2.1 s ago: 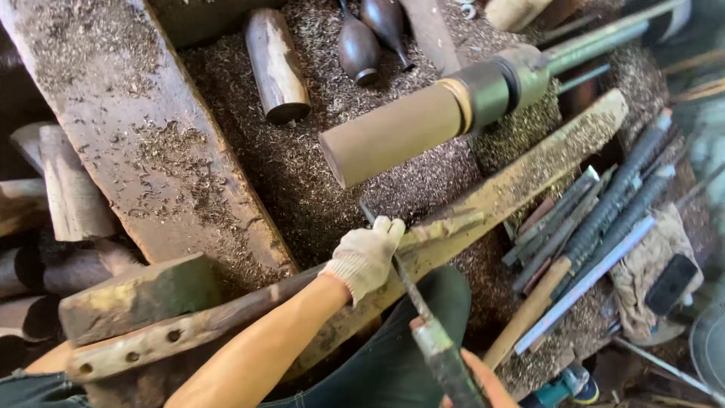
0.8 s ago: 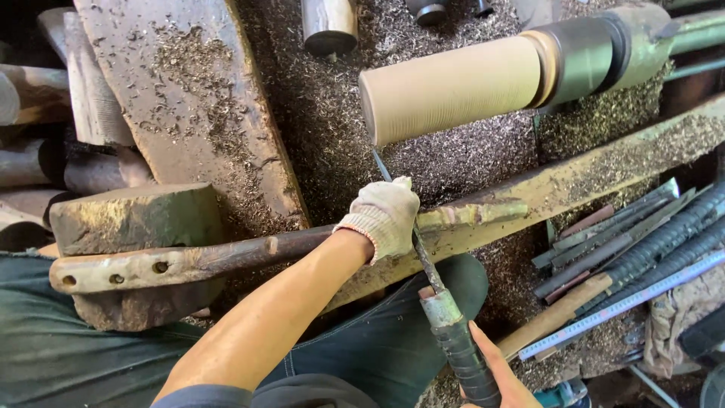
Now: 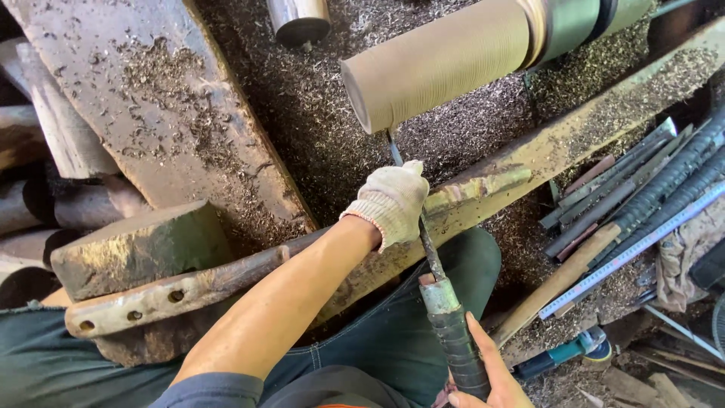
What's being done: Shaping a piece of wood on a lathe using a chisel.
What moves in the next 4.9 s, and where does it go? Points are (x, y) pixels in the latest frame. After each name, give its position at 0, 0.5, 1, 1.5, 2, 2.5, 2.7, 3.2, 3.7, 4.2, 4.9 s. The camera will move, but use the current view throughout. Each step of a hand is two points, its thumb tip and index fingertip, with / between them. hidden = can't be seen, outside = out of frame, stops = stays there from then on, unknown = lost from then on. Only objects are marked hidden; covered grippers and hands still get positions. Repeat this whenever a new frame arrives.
long chisel with black wrapped handle: (436, 283) (447, 281) (461, 269) (454, 275) (446, 278) (484, 267) (487, 261) (481, 264) (480, 272) (473, 267) (490, 261)
wooden tool rest bar with three holes: (297, 248) (298, 248) (304, 243) (309, 244) (310, 243) (337, 240) (336, 234) (342, 236) stops
left hand: (409, 224)/(407, 204) (411, 219)/(408, 201) (418, 212)/(410, 199) (421, 215)/(414, 201) (422, 216)/(425, 195) (450, 198)/(452, 188) (445, 201)/(444, 194) (446, 203)/(445, 187) (455, 207)/(456, 183) (453, 198)/(452, 181) (444, 210)/(440, 193)
right hand: (449, 395)/(468, 315) (468, 389)/(481, 308) (500, 367)/(498, 290) (480, 380)/(487, 300) (457, 395)/(476, 321) (520, 379)/(506, 301) (533, 369)/(509, 294) (520, 374)/(502, 301) (493, 381)/(494, 315) (490, 386)/(487, 319) (539, 367)/(512, 296)

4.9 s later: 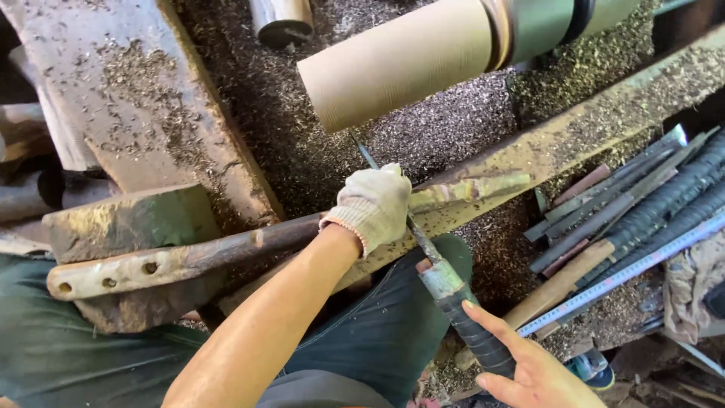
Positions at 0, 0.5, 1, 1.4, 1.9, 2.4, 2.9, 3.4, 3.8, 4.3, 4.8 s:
long chisel with black wrapped handle: (436, 267) (441, 277) (427, 282) (430, 277) (442, 266) (440, 272) (428, 273) (441, 267) (442, 261) (434, 258) (428, 258)
wooden tool rest bar with three holes: (285, 235) (304, 240) (301, 245) (299, 241) (290, 234) (305, 236) (302, 238) (304, 229) (290, 226) (291, 219) (296, 219)
left hand: (389, 212)/(389, 195) (411, 217)/(416, 196) (409, 218)/(416, 198) (408, 218)/(413, 198) (400, 211)/(399, 193) (414, 215)/(417, 195) (412, 211)/(417, 191) (416, 207)/(418, 187) (405, 203)/(404, 189) (404, 198)/(405, 186) (408, 206)/(413, 176)
right hand: (480, 383)/(461, 306) (461, 394)/(457, 322) (426, 399)/(435, 325) (442, 401)/(449, 335) (487, 383)/(475, 316) (458, 388)/(455, 319) (429, 391)/(435, 318) (454, 386)/(450, 312) (472, 379)/(459, 306) (451, 371)/(449, 303) (424, 373)/(436, 307)

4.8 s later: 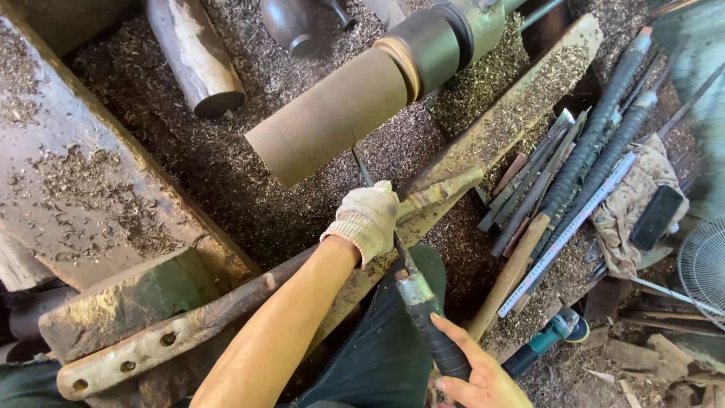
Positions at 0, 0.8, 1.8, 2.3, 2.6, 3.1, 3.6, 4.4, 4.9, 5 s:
long chisel with black wrapped handle: (411, 277) (415, 275) (417, 286) (427, 279) (430, 272) (430, 277) (421, 278) (437, 274) stops
wooden tool rest bar with three holes: (281, 274) (265, 279) (289, 283) (283, 283) (279, 281) (287, 279) (294, 277) (291, 276) (281, 276) (282, 276)
left hand: (381, 234)/(378, 206) (369, 232)/(366, 222) (386, 234)/(385, 210) (384, 234)/(384, 221) (380, 236)/(375, 222) (387, 234)/(386, 220) (395, 235)/(390, 208) (398, 231)/(393, 205) (394, 231)/(388, 218) (395, 229)/(389, 213)
right hand: (437, 384)/(430, 319) (469, 375)/(443, 305) (444, 396)/(435, 324) (480, 387)/(454, 315) (497, 376)/(469, 312) (474, 381)/(455, 314) (448, 388)/(442, 322) (484, 388)/(463, 315) (502, 377)/(473, 307) (499, 379)/(473, 309)

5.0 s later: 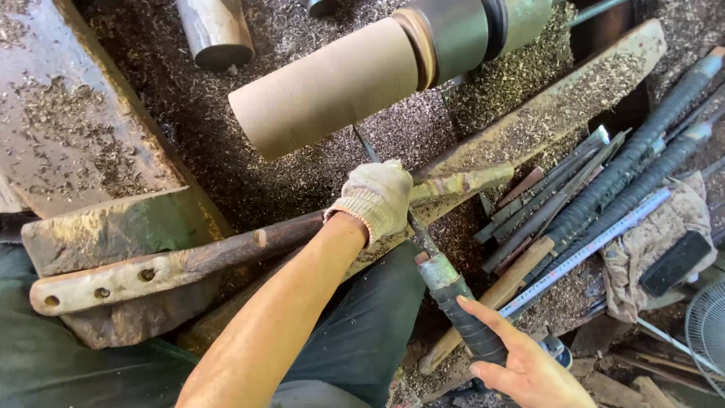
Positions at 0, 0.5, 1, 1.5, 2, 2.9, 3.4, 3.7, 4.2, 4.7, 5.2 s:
long chisel with black wrapped handle: (434, 260) (429, 268) (425, 268) (432, 262) (437, 261) (431, 271) (437, 257) (438, 253) (425, 256) (412, 258) (424, 252)
wooden tool rest bar with three holes: (275, 235) (289, 241) (292, 238) (281, 237) (283, 238) (294, 243) (279, 238) (276, 233) (282, 228) (280, 230) (285, 223)
left hand: (395, 209)/(393, 192) (399, 211)/(400, 193) (405, 210)/(405, 188) (396, 214)/(397, 196) (399, 213)/(396, 197) (406, 215)/(408, 196) (396, 213)/(393, 194) (393, 210)/(390, 195) (397, 205)/(397, 188) (393, 207)/(396, 185) (399, 198)/(403, 184)
right hand: (472, 373)/(459, 302) (447, 381)/(445, 311) (429, 381)/(434, 314) (469, 374)/(453, 304) (479, 373)/(462, 303) (446, 387)/(443, 315) (481, 367)/(460, 299) (489, 360)/(473, 301) (446, 373)/(440, 303) (416, 369)/(419, 301) (434, 368)/(435, 293)

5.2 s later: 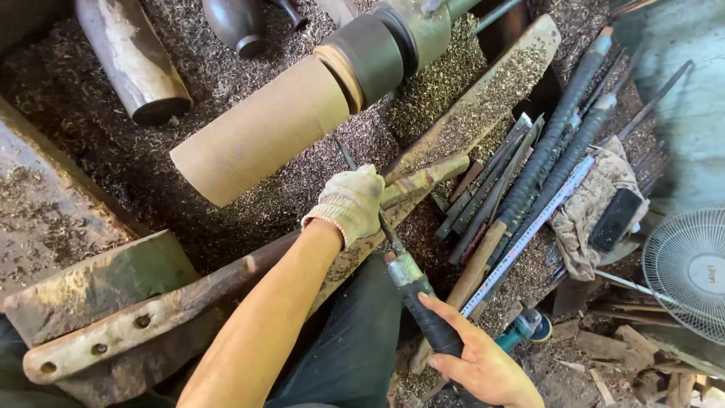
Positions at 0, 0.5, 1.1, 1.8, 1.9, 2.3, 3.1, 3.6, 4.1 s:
wooden tool rest bar with three holes: (263, 258) (241, 264) (251, 262) (253, 265) (248, 265) (245, 267) (265, 266) (258, 267) (258, 264)
left hand: (368, 212)/(369, 199) (353, 218)/(349, 206) (360, 217)/(359, 193) (363, 216)/(363, 203) (360, 218)/(358, 205) (359, 219)/(356, 203) (378, 214)/(375, 189) (372, 214)/(372, 197) (370, 213)/(372, 189)
right hand: (431, 365)/(419, 295) (443, 362)/(423, 299) (420, 375)/(413, 304) (443, 375)/(427, 305) (453, 366)/(435, 302) (453, 370)/(433, 303) (432, 380)/(428, 309) (420, 375)/(417, 308) (413, 370)/(414, 305)

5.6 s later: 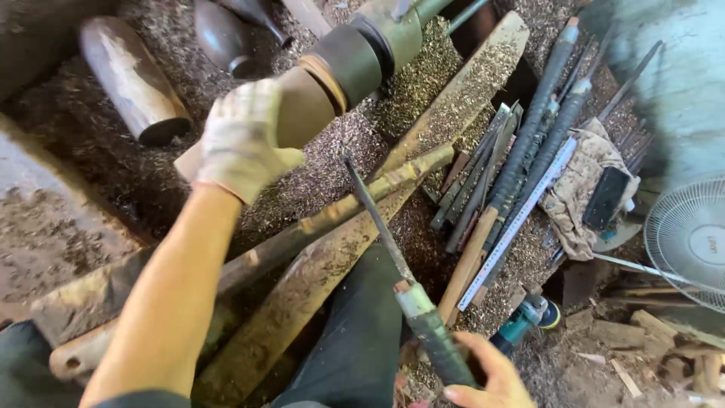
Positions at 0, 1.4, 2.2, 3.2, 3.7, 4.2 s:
long chisel with black wrapped handle: (411, 288) (343, 325) (341, 289) (344, 283) (347, 286) (341, 279)
wooden tool rest bar with three holes: (266, 254) (176, 324) (192, 304) (200, 293) (210, 296) (197, 295)
left hand: (305, 161)/(278, 92) (279, 265)/(297, 233) (291, 258)/(285, 240) (296, 262)/(284, 238) (306, 258)/(296, 233) (292, 261)/(280, 236)
right hand: (452, 392)/(454, 333) outside/(395, 370) (371, 401)/(380, 328) (386, 397)/(379, 330) (376, 401)/(373, 338) (387, 389)/(373, 331)

